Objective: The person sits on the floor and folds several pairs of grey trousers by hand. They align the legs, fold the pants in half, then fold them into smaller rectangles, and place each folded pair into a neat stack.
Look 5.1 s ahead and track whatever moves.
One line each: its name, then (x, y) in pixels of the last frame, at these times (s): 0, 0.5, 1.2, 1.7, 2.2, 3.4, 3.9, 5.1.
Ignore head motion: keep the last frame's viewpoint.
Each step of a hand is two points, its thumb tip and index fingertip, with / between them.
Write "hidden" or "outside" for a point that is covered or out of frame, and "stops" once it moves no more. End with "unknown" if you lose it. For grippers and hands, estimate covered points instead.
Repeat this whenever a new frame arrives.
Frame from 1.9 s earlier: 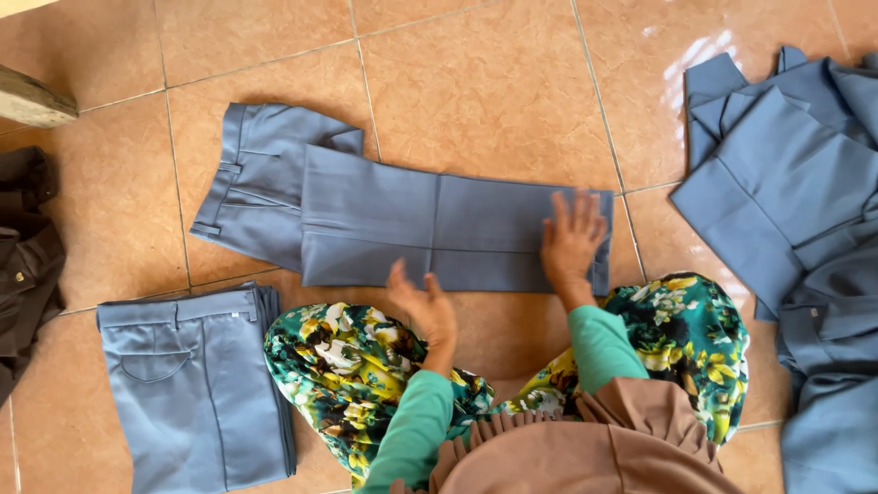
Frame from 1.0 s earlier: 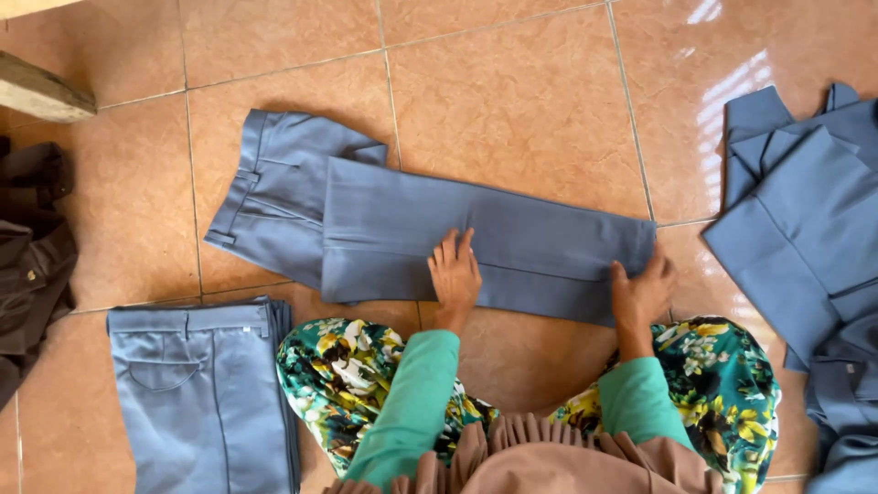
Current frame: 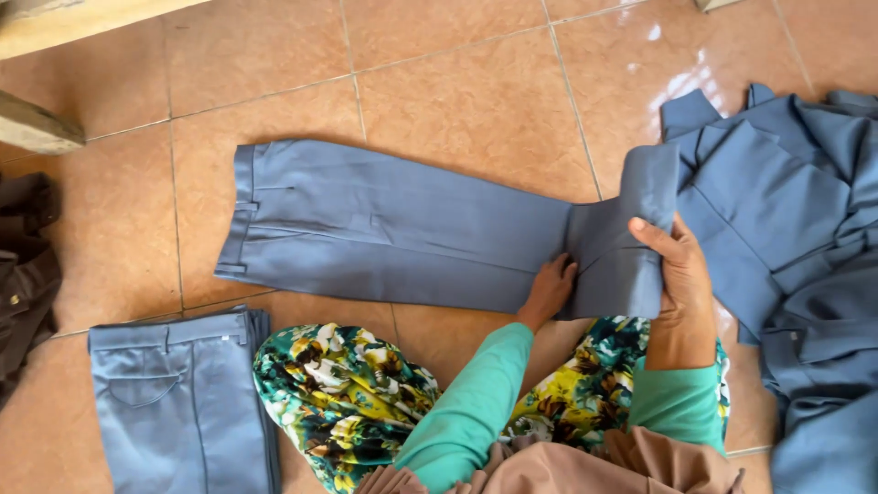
grey-blue trousers: (446, 240) (416, 226) (413, 226) (412, 228) (413, 231) (459, 251) (464, 247) (482, 247)
left hand: (575, 263)/(568, 255) (423, 224)/(438, 236) (480, 251)/(480, 225) (496, 230)/(493, 204) (450, 274)/(432, 249) (404, 262)/(392, 258) (400, 285)/(376, 269) (444, 229)/(433, 205)
right hand: (631, 225)/(639, 203) (445, 233)/(466, 203) (492, 241)/(502, 216) (518, 222)/(532, 196) (571, 266)/(601, 244) (484, 261)/(491, 238) (529, 273)/(526, 251) (501, 204)/(508, 178)

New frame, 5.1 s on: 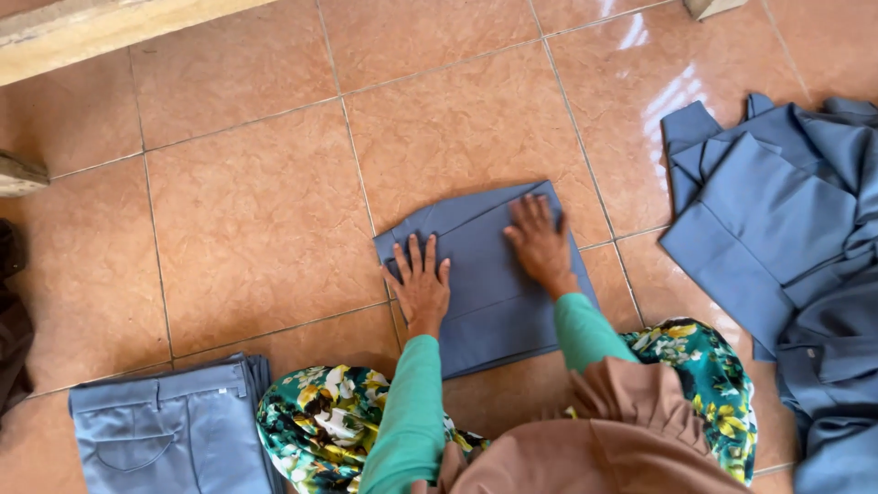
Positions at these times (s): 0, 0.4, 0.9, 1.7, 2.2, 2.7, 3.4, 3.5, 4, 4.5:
grey-blue trousers: (487, 277) (482, 278) (501, 275) (457, 294) (473, 258) (449, 286) (151, 486) (177, 474) (181, 482) (167, 486)
left hand: (447, 262)/(434, 237) (422, 309)/(389, 288) (447, 319)/(422, 319) (448, 278)/(423, 264) (467, 324)/(461, 319) (409, 346)/(387, 326) outside outside outside (203, 487)/outside
right hand: (505, 231)/(510, 204) (534, 252)/(544, 220) (514, 373)/(514, 304) (492, 339)/(499, 312) (513, 313)/(509, 309) (535, 239)/(540, 243) (199, 385)/(206, 349) (227, 397)/(230, 354) (224, 401)/(216, 366) (197, 462)/(170, 435)

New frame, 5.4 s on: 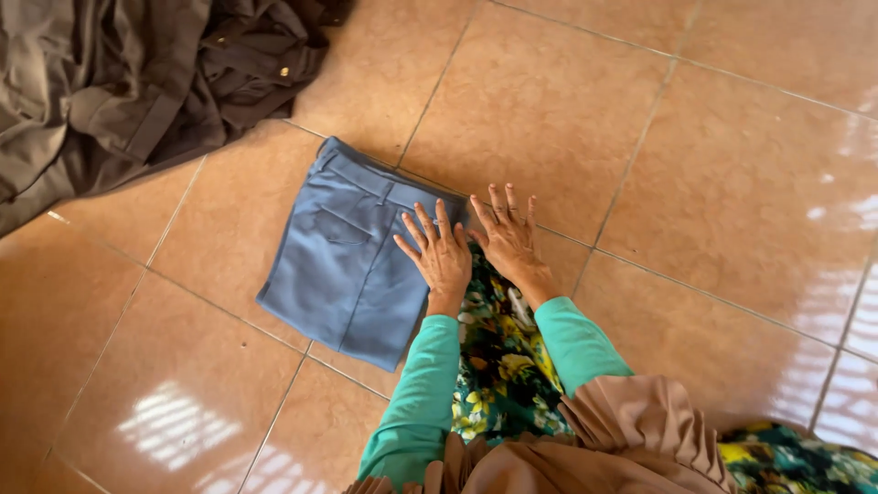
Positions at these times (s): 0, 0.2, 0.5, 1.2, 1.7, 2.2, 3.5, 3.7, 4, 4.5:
grey-blue trousers: hidden hidden hidden outside outside outside (767, 485) (760, 485) (779, 470) (789, 378)
left hand: (458, 226)/(437, 202) (473, 224)/(453, 198) (555, 226)/(543, 197) (743, 318)/(752, 286) outside outside outside (825, 397)/(824, 365) (819, 323)/(834, 325) (611, 227)/(615, 214)
right hand: (470, 231)/(473, 195) (486, 232)/(493, 195) (569, 243)/(590, 212) (765, 335)/(802, 323) outside outside outside outside outside outside

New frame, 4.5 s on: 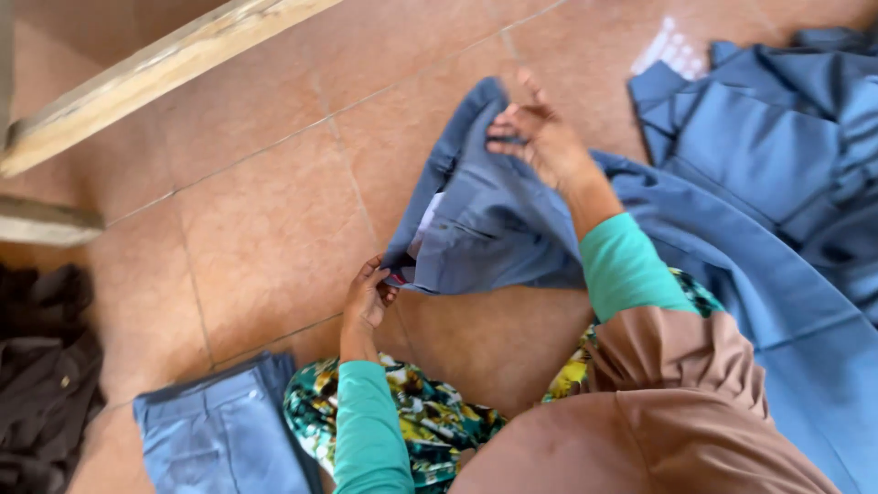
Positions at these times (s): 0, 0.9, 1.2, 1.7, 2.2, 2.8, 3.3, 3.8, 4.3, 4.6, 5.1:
grey-blue trousers: (638, 226) (609, 218) (610, 234) (599, 228) (599, 203) (538, 238) (516, 236) (442, 242) (404, 251) (401, 256) (391, 268)
left hand: (389, 270)/(387, 257) (363, 235)/(365, 229) (399, 265)/(395, 268) (347, 246)/(340, 255) (347, 219)/(340, 229) (277, 311)/(273, 331) (393, 264)/(410, 289) (284, 303)/(303, 291) (384, 285)/(400, 303) (347, 289)/(347, 307) (393, 292)/(377, 276)
right hand: (510, 118)/(524, 84) (442, 206)/(450, 189) (434, 291)/(433, 278) (495, 278)/(495, 283) (530, 204)/(537, 212) (447, 299)/(448, 299) (447, 295)/(451, 300) (502, 293)/(502, 295) (504, 284)/(483, 277) (501, 297)/(492, 293) (579, 275)/(551, 237)

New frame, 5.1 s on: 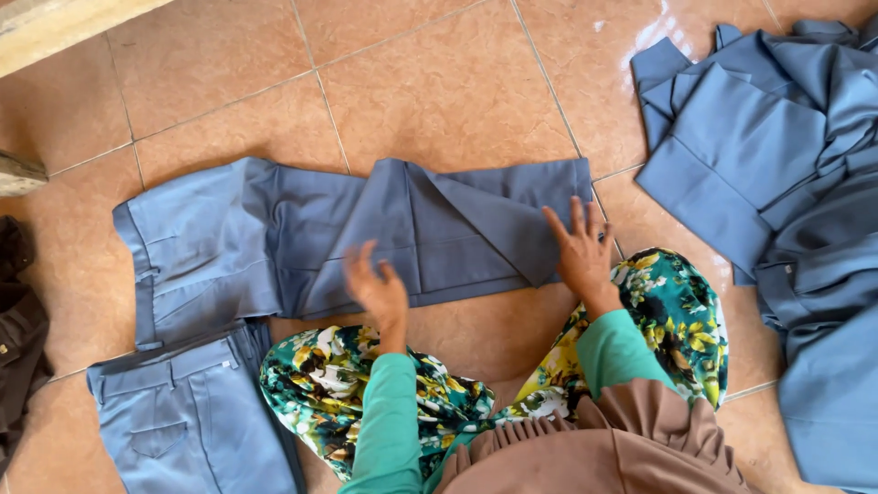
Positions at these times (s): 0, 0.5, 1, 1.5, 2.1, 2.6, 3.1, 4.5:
left hand: (379, 263)/(363, 246) (399, 263)/(394, 243) (422, 286)/(436, 291) (394, 269)/(409, 279) (281, 256)/(284, 252) (348, 291)/(335, 293) (375, 295)/(361, 299) (444, 204)/(438, 179)
right hand: (570, 253)/(545, 213) (579, 208)/(586, 210) (575, 206)/(582, 193) (588, 189)/(595, 174) (549, 157)/(558, 135) (573, 211)/(580, 199) (585, 219)/(595, 205) (516, 200)/(520, 173)

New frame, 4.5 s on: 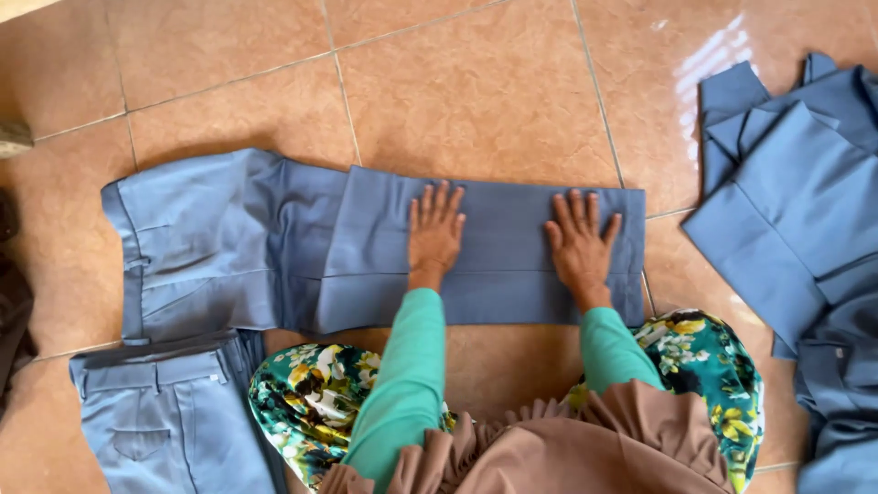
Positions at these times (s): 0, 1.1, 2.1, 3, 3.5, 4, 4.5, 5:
grey-blue trousers: (377, 251) (404, 260) (391, 250) (391, 256) (394, 255) (389, 254) (393, 253) (562, 285)
left hand: (464, 217)/(462, 189) (491, 263)/(473, 239) (409, 257)/(400, 257) (421, 264)/(402, 241) (445, 229)/(435, 202) (455, 285)/(436, 258) (443, 308)/(417, 282) (597, 320)/(593, 300)
right hand: (545, 225)/(553, 197) (678, 271)/(673, 246) (456, 266)/(467, 240) (549, 259)/(569, 233) (540, 224)/(556, 194) (530, 272)/(538, 244) (585, 279)/(596, 251) (670, 309)/(688, 252)

